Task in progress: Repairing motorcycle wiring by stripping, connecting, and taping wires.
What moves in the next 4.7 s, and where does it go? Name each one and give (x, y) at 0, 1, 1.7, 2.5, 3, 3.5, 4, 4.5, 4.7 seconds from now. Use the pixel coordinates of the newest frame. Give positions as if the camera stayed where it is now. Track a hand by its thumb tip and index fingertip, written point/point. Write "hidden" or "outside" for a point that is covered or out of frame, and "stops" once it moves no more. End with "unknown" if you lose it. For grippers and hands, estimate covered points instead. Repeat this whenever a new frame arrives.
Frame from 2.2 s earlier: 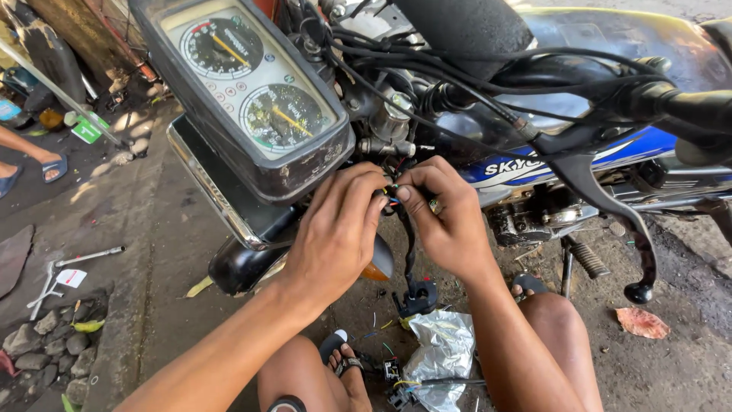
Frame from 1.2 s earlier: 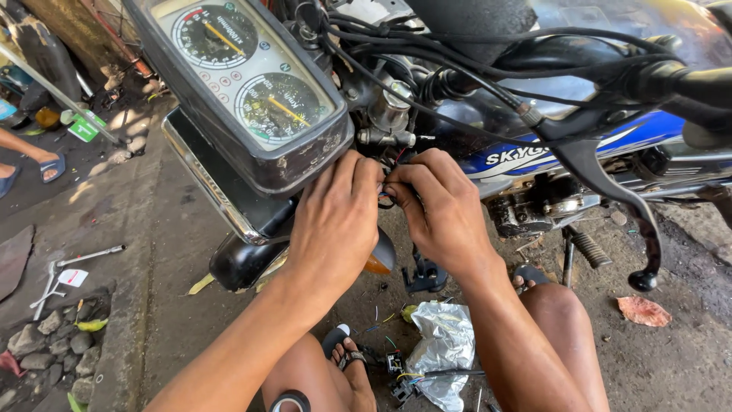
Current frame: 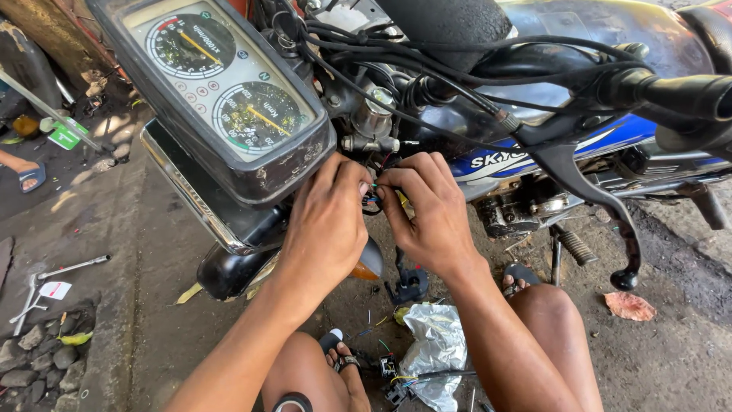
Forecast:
black handlebar switch with cable: (408, 286) (399, 283) (413, 278) (423, 287) (416, 274) (428, 297) (404, 279) (427, 288) (421, 291)
left hand: (354, 192)/(369, 182) (358, 177)/(369, 181) (367, 180)/(376, 185) (352, 202)/(368, 173) (353, 188)/(368, 180) (358, 180)/(372, 179) (367, 189)/(379, 180) (380, 195)/(382, 182) (374, 187)/(380, 184)

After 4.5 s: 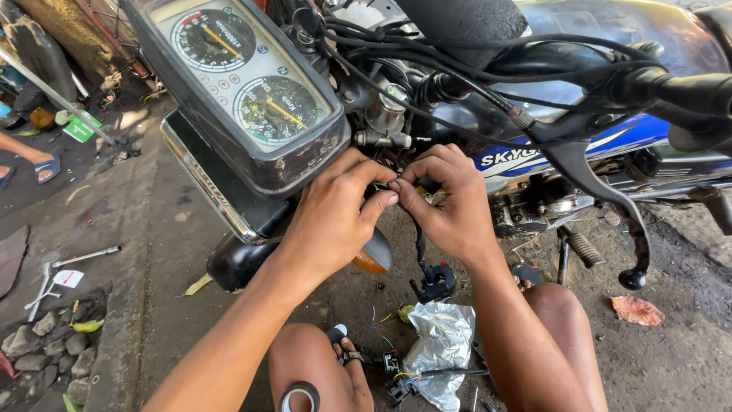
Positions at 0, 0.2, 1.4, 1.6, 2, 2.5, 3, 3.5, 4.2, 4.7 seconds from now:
black handlebar switch with cable: (435, 284) (428, 287) (420, 290) (420, 285) (437, 285) (421, 286) (430, 286) (415, 280) (453, 284) (389, 272)
bundle of colored wires: (385, 188) (390, 190) (382, 193) (387, 187) (388, 187) (391, 186) (391, 189) (389, 186) (399, 181) (395, 188)
left hand: (390, 191)/(392, 178) (384, 183)/(390, 181) (373, 187)/(378, 183) (376, 180)/(380, 168) (380, 189)/(384, 181) (382, 185)/(382, 175) (380, 190)/(383, 182) (383, 196)/(390, 184) (384, 191)/(388, 172) (372, 194)/(389, 180)
right hand: (392, 182)/(404, 186) (392, 181)/(402, 184) (388, 182)/(395, 185) (393, 178)/(398, 182) (391, 179)/(396, 182) (399, 173)/(401, 185) (395, 178)/(398, 188) (398, 187)/(404, 192) (406, 181)/(412, 179) (417, 193)/(408, 196)

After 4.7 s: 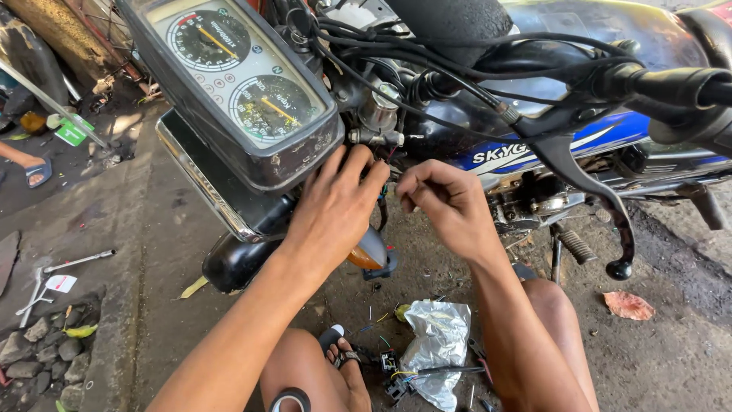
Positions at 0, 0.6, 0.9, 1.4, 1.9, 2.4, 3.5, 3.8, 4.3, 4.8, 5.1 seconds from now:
black handlebar switch with cable: (382, 265) (429, 283) (399, 268) (404, 278) (409, 263) (403, 278) (402, 279) (410, 281) (393, 268) (398, 274) (402, 277)
left hand: (364, 189)/(380, 175) (360, 184)/(382, 161) (361, 188)/(383, 163) (362, 196)/(383, 164) (355, 186)/(383, 161) (358, 186)/(388, 163) (401, 177)/(383, 170) (397, 180)/(384, 171) (387, 180)/(381, 168) stops
right hand: (408, 188)/(399, 190) (386, 201)/(403, 188) (384, 200)/(393, 187) (381, 199)/(385, 191) (407, 190)/(391, 186) (385, 192)/(397, 177) (385, 186)/(384, 182) (380, 189)/(384, 182) (382, 194)/(387, 192) (390, 193)/(393, 192) (392, 194)/(395, 193)

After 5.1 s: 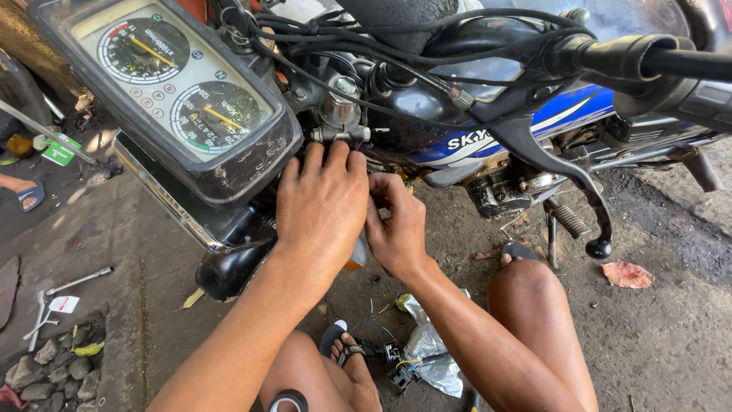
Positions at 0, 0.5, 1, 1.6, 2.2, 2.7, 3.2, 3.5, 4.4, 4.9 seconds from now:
black handlebar switch with cable: (382, 272) (388, 278) (395, 266) (392, 274) (399, 269) (393, 276) (384, 271) (378, 268) (385, 260) (405, 285)
bundle of colored wires: hidden hidden (349, 193) (366, 183) (360, 168) (355, 181) (351, 186) (348, 188) (354, 178) (357, 177)
left hand: (357, 177)/(349, 173) (358, 191)/(351, 174) (336, 186)/(358, 184) (351, 189)/(359, 181) (349, 171)/(358, 169) (341, 166)/(344, 150) (340, 188)/(356, 165) (332, 186)/(346, 170) (341, 166)/(348, 167) (346, 175)/(352, 177)
right hand: (365, 189)/(368, 188) (365, 189)/(370, 185) (361, 195)/(368, 186) (373, 166)/(383, 167) (355, 182)/(372, 164) (357, 181)/(360, 175) (357, 177)/(356, 175) (357, 174)/(352, 172) (362, 175)/(361, 178) (362, 187)/(364, 196)

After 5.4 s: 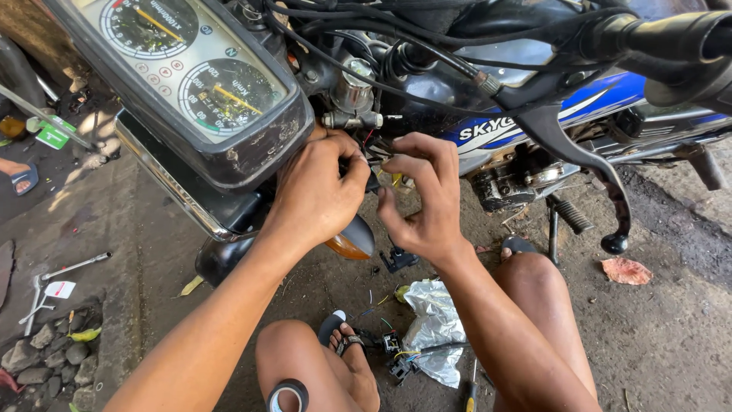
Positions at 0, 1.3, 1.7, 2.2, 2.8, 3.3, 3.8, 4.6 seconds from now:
black handlebar switch with cable: (399, 259) (416, 266) (415, 284) (397, 268) (412, 280) (390, 253) (405, 278) (394, 274)
left hand: (360, 162)/(361, 167) (364, 171)/(365, 169) (359, 163)/(361, 167) (355, 166)/(362, 152) (350, 172)/(363, 149) (358, 175)/(375, 167) (357, 170)/(374, 157) (361, 149)/(367, 142)
right hand: (384, 188)/(385, 165) (373, 174)/(391, 143) (375, 177)/(381, 166) (380, 171)/(376, 166) (376, 172)/(382, 145) (380, 184)/(374, 153) (370, 176)/(381, 160) (373, 169)/(373, 166)

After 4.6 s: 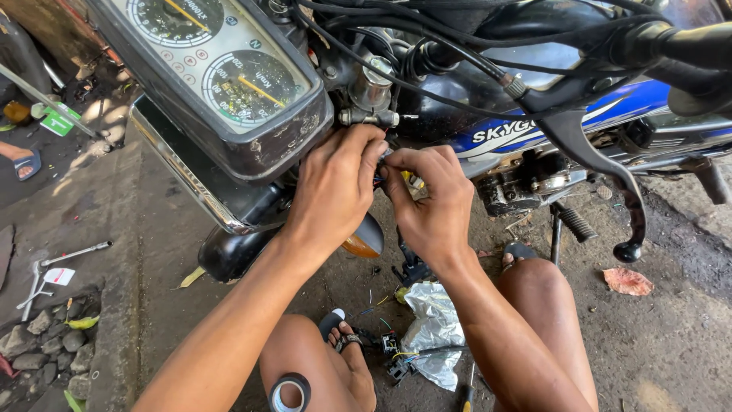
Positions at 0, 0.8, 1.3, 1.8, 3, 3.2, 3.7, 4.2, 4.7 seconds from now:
black electrical tape roll: (289, 394) (289, 394) (289, 394) (289, 394) (289, 394) (305, 398) (316, 353) (358, 321) (399, 312)
black handlebar switch with cable: (412, 270) (400, 249) (417, 274) (396, 253) (400, 260) stops
left hand: (378, 144)/(383, 138) (363, 165)/(382, 165) (367, 163)/(384, 161) (368, 161)/(381, 160) outside/(262, 386) outside/(264, 381) (296, 390)/(280, 376) (338, 342)/(337, 344) (383, 310)/(386, 309)
right hand: (388, 166)/(389, 163) (387, 184)/(386, 184) (376, 174)/(382, 170) (386, 165)/(384, 163) (361, 315)/(334, 309) outside/(293, 402) (299, 395)/(293, 374) (347, 355)/(343, 329) (402, 309)/(400, 299)

